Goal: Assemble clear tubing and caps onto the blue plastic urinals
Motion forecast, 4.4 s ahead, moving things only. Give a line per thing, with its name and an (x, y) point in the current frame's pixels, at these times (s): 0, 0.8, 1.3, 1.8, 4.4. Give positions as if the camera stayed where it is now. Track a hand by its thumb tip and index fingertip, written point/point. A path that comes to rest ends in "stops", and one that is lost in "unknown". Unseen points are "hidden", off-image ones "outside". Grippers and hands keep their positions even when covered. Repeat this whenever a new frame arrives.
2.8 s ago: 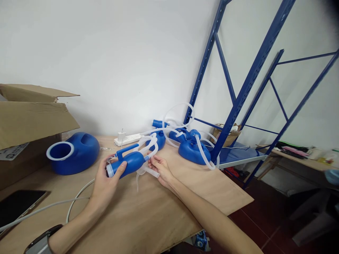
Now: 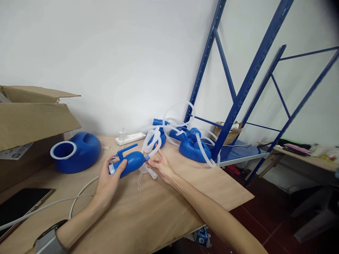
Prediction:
small blue urinal cup with handle and lid: (129, 162) (128, 163) (128, 162) (130, 162) (185, 173)
coiled clear tubing with cap: (153, 144) (151, 145) (150, 144) (151, 145) (164, 155)
left hand: (126, 157)/(119, 155) (129, 159)/(120, 155) (125, 155)/(120, 154) (126, 157)/(121, 154) (122, 157)/(121, 142)
right hand: (147, 161)/(152, 145) (148, 163)/(152, 146) (147, 161)/(151, 145) (150, 156)/(144, 157) (131, 169)/(136, 149)

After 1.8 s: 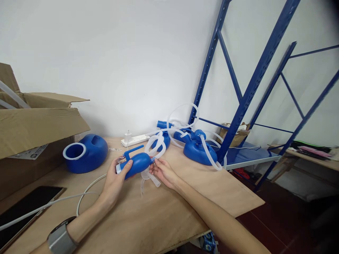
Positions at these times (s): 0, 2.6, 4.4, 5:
large blue urinal bottle: (88, 153) (88, 153) (112, 151) (132, 160)
small blue urinal cup with handle and lid: (136, 163) (191, 175) stops
coiled clear tubing with cap: (156, 147) (168, 157) (178, 156) (180, 156)
left hand: (132, 158)/(126, 156) (128, 158)/(127, 144) (143, 148)/(146, 131) (165, 156)/(165, 140)
right hand: (155, 158)/(149, 158) (137, 170)/(141, 151) (167, 146)/(165, 138) (168, 156)/(167, 136)

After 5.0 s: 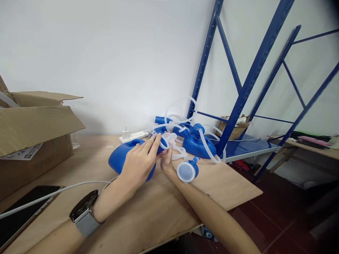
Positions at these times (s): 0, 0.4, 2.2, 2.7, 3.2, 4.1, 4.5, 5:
large blue urinal bottle: (126, 157) (124, 154) (133, 159) (133, 159) (133, 159) (106, 164) (102, 170) (113, 174)
white cable: (63, 189) (63, 189) (94, 187) (28, 177) (11, 181) (26, 195) stops
left hand: (161, 151)/(161, 135) (157, 158)/(158, 132) (78, 199)/(90, 194) (99, 171)/(86, 185) (87, 158)/(72, 175) (98, 149)/(105, 140) (98, 154)/(107, 146) (108, 157)/(116, 148)
right hand: (164, 151)/(163, 131) (158, 144)/(159, 133) (156, 140)/(163, 136) (160, 137)/(166, 135) (162, 138)/(166, 136) (166, 139)/(158, 139) (158, 144)/(151, 142) (142, 152)/(146, 140)

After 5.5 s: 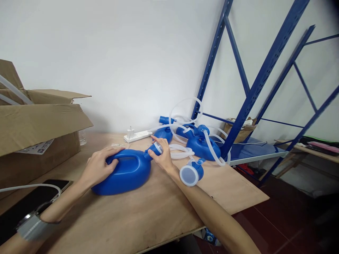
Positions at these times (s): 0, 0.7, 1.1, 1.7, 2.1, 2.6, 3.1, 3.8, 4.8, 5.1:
coiled clear tubing with cap: (180, 151) (180, 151) (182, 152) (179, 146) (179, 145) (175, 144) (176, 144) (176, 147) stops
left hand: (116, 158)/(123, 148) (118, 157)/(125, 148) (118, 157)/(125, 147) (118, 156)/(125, 147) (118, 157)/(125, 147) (118, 156)/(125, 147) (143, 151)/(142, 145) (144, 152)/(146, 150) (144, 155)/(148, 153) (144, 157)/(148, 154)
right hand: (150, 149)/(150, 136) (155, 142)/(154, 134) (156, 140)/(153, 141) (163, 143)/(154, 137) (158, 144)/(151, 137) (150, 146)/(148, 141) (149, 147)/(149, 142) (147, 139)/(148, 146) (150, 144)/(149, 144) (147, 145)/(149, 144)

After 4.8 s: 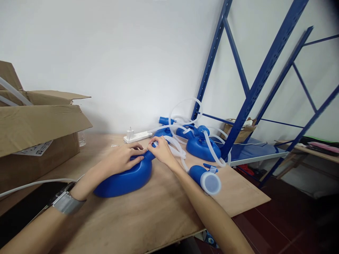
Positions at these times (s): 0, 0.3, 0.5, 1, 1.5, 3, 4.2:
left hand: (143, 156)/(148, 154) (144, 158)/(148, 155) (143, 158)/(148, 155) (144, 155)/(147, 157) (148, 152)/(144, 154) (145, 155)/(144, 155) (153, 156)/(154, 144)
right hand: (149, 145)/(149, 145) (147, 146)/(149, 145) (149, 147)/(147, 145) (147, 146)/(145, 147) (146, 146)/(146, 146) (147, 146)/(146, 146) (164, 139)/(159, 139)

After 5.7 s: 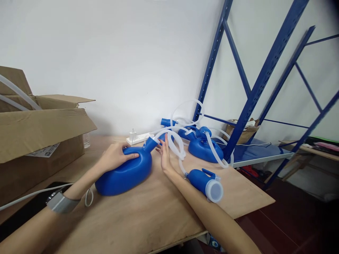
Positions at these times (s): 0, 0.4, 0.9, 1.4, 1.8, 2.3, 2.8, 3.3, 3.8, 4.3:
large blue urinal bottle: (126, 171) (119, 164) (123, 162) (128, 166) (136, 167) (138, 173) (137, 178) stops
small blue urinal cup with handle and lid: (204, 185) (204, 185) (204, 185) (154, 203) (140, 206) (173, 152) (137, 133) (138, 135) (136, 140) (141, 143)
coiled clear tubing with cap: (175, 143) (163, 139) (169, 133) (172, 140) (177, 142) (204, 129) (185, 152) (184, 148) (183, 149) (187, 150)
left hand: (140, 153)/(133, 152) (128, 141)/(123, 141) (129, 142)/(125, 140) (136, 147)/(131, 144) (143, 150)/(136, 144) (147, 154)/(141, 149) (146, 154)/(139, 142) (138, 144)/(135, 144) (138, 150)/(138, 151) (146, 156)/(130, 136)
right hand: (165, 141)/(164, 134) (139, 161)/(153, 145) (177, 182)/(178, 161) (168, 213)/(161, 178) (157, 178)/(166, 166) (187, 143)/(180, 140) (151, 132)/(154, 129) (147, 138)/(150, 132) (145, 141)/(147, 135) (153, 140)/(154, 135)

